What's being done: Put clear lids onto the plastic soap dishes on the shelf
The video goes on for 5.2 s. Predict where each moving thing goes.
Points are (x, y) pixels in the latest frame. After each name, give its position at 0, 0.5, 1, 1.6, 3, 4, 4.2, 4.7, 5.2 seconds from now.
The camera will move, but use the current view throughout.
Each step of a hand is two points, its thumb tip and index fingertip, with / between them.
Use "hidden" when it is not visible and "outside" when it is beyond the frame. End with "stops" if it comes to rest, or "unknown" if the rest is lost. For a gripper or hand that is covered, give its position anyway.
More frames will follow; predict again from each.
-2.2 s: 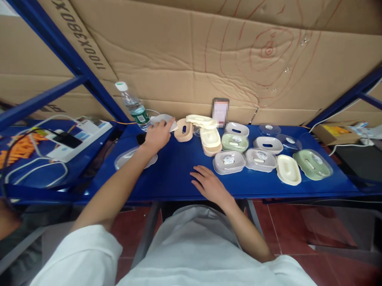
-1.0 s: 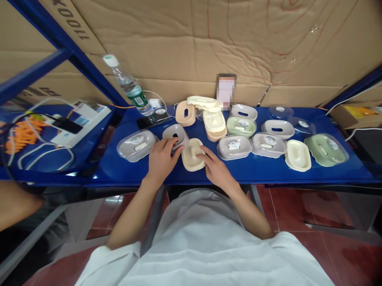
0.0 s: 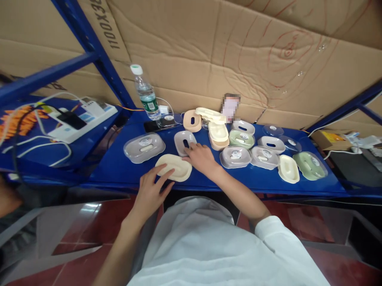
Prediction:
grey slotted soap dish tray: (185, 142) (185, 162) (186, 164) (185, 164) (186, 165) (167, 169) (169, 170) (168, 171) (138, 175)
clear lid with sticker: hidden hidden hidden (212, 135) (186, 161) (167, 165) (168, 166) (168, 167) (137, 171)
cream soap dish base: (218, 133) (218, 133) (215, 132) (212, 131) (211, 144) stops
left hand: (170, 181)/(173, 170) (182, 174)/(183, 165) (181, 174)/(183, 166) (180, 175)/(182, 166) (179, 173)/(178, 159) (167, 179)/(163, 165) (168, 178)/(164, 165) (168, 182)/(165, 167) (139, 185)/(132, 174)
right hand: (183, 157)/(185, 149) (197, 174)/(192, 168) (206, 135)/(205, 131) (208, 143)/(212, 133) (194, 171)/(190, 162) (176, 176)/(168, 163) (178, 174)/(171, 162) (181, 179)/(173, 165) (173, 149)/(159, 142)

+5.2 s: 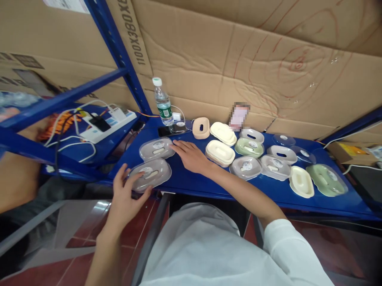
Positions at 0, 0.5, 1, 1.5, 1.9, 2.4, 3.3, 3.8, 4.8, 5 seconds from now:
grey slotted soap dish tray: (150, 176) (147, 167) stops
clear lid with sticker: (149, 172) (147, 163) stops
peach slotted soap dish tray: (201, 128) (203, 124) (192, 166) (189, 172) (189, 169) (183, 168) (190, 145) (191, 146) (194, 164) (197, 165)
cream soap dish base: (223, 132) (223, 132) (223, 132) (226, 131) (234, 148) (205, 169) (202, 166) (201, 171) (199, 178) (200, 178)
left hand: (150, 185)/(145, 175) (148, 176)/(139, 161) (187, 183)/(191, 174) (184, 186)/(188, 179) (183, 183)/(185, 176) (181, 183)/(182, 175) (190, 154)/(193, 148) (196, 185)/(199, 178) (189, 181)/(192, 172) (190, 182)/(196, 173)
right hand: (183, 154)/(171, 146) (197, 133)/(194, 128) (195, 186)/(191, 183) (234, 135)/(232, 136) (218, 159)/(217, 155) (209, 186)/(202, 185) (225, 158)/(220, 153) (222, 151)/(212, 145) (205, 173)/(198, 172) (203, 183)/(197, 174)

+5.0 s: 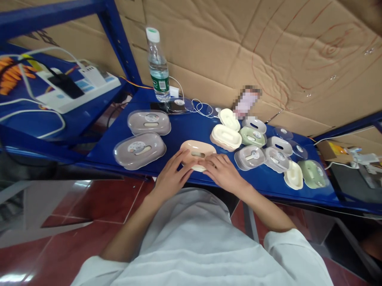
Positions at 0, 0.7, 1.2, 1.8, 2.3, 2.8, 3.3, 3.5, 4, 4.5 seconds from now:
grey slotted soap dish tray: (140, 152) (140, 152) (140, 152) (140, 152) (140, 152) (140, 152) (140, 152) (140, 152) (140, 152) (170, 159)
clear lid with sticker: (139, 148) (139, 148) (139, 148) (139, 148) (139, 148) (139, 148) (139, 148) (139, 148) (139, 148) (170, 155)
peach slotted soap dish tray: (198, 153) (207, 152) (205, 157) (197, 156) (197, 157) (195, 157) (195, 158) (195, 157) (192, 150) (193, 120)
clear lid with sticker: (177, 105) (177, 105) (177, 105) (177, 105) (178, 108) (195, 150) (195, 154) (195, 154) (192, 146) (193, 115)
left hand: (189, 170)/(197, 161) (191, 171)/(198, 159) (195, 172)/(203, 166) (191, 170)/(194, 167) (189, 169)/(190, 163) (191, 169)/(177, 147) (191, 169)/(187, 151) (191, 169)/(187, 151) (183, 170)/(184, 156) (164, 173)/(172, 163)
right hand: (204, 172)/(197, 163) (216, 166)/(211, 160) (215, 168)/(209, 165) (180, 117)/(176, 96) (182, 119)/(177, 98) (199, 160)/(188, 137) (201, 170)/(191, 147) (201, 170)/(191, 148) (197, 163)/(192, 141) (197, 124)/(199, 107)

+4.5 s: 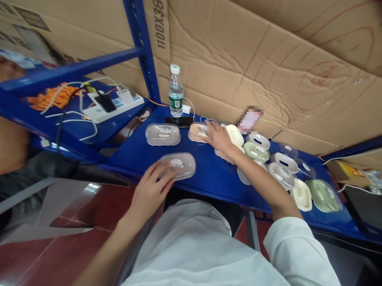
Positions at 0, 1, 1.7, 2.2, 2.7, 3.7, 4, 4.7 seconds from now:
grey slotted soap dish tray: (177, 167) (189, 150) stops
clear lid with sticker: (177, 164) (190, 146) stops
cream soap dish base: (235, 135) (233, 129) (213, 177) (212, 174) (207, 175) hidden hidden hidden
peach slotted soap dish tray: (224, 156) (224, 156) (224, 156) (224, 156) (215, 161) (208, 174) stops
cream soap dish base: (231, 150) (231, 150) (231, 147) (236, 134) (233, 133) (230, 134) (227, 138) (225, 155)
left hand: (171, 179)/(179, 170) (205, 177)/(216, 167) (199, 189)/(203, 185) (200, 188)/(204, 183) (199, 181)/(203, 168) (200, 185)/(205, 177) stops
right hand: (204, 137)/(206, 122) (236, 139)/(234, 140) (233, 155)/(232, 149) (235, 144)/(234, 139) (217, 175)/(211, 168) (225, 135)/(225, 125) (222, 128)/(223, 125) unknown

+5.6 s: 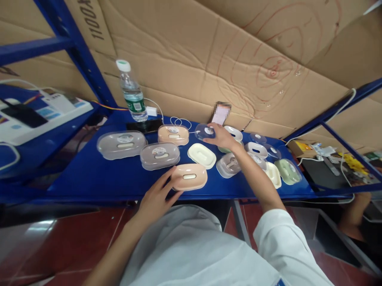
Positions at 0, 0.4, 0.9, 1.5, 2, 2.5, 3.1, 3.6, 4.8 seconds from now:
peach slotted soap dish tray: (189, 176) (187, 180) (184, 180) (190, 177) (190, 171) (175, 120) (170, 118) stops
clear lid with sticker: (205, 132) (187, 176) (185, 175) (189, 173) (189, 167) (175, 115) (170, 113) stops
left hand: (180, 190)/(182, 178) (180, 189)/(175, 168) (182, 190)/(178, 168) (182, 187)/(182, 171) (180, 181)/(182, 165) (175, 123)/(168, 108) (172, 123)/(166, 108) (168, 127)/(165, 112) (183, 126)/(185, 124)
right hand: (203, 143)/(205, 129) (192, 192)/(182, 170) (187, 193)/(181, 168) (216, 127)/(215, 119) (221, 131)/(218, 124) (200, 162)/(204, 159) (198, 163)/(199, 162) (199, 163)/(198, 162) (242, 147)/(234, 142)

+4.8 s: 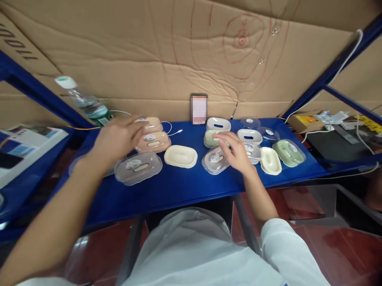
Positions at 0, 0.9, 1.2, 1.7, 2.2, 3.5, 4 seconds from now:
cream soap dish base: (181, 156) (181, 156) (181, 156) (195, 170) (194, 170) (188, 184) (189, 185)
grey soap dish with clear lid: (215, 160) (219, 159) (220, 172) (187, 133) (175, 128) stops
grey slotted soap dish tray: (218, 125) (218, 125) (218, 125) (218, 125) (219, 124) (188, 170) (189, 172)
left hand: (147, 132)/(153, 129) (218, 172)/(217, 158) (214, 182)/(217, 168) (198, 190)/(205, 186) (193, 186)/(200, 181) (181, 186)/(184, 169) (181, 186)/(181, 171)
right hand: (219, 140)/(211, 137) (223, 171)/(223, 154) (223, 181)/(222, 165) (192, 145)/(193, 125) (200, 128)/(198, 122) (197, 188)/(190, 178) (197, 187)/(189, 179)

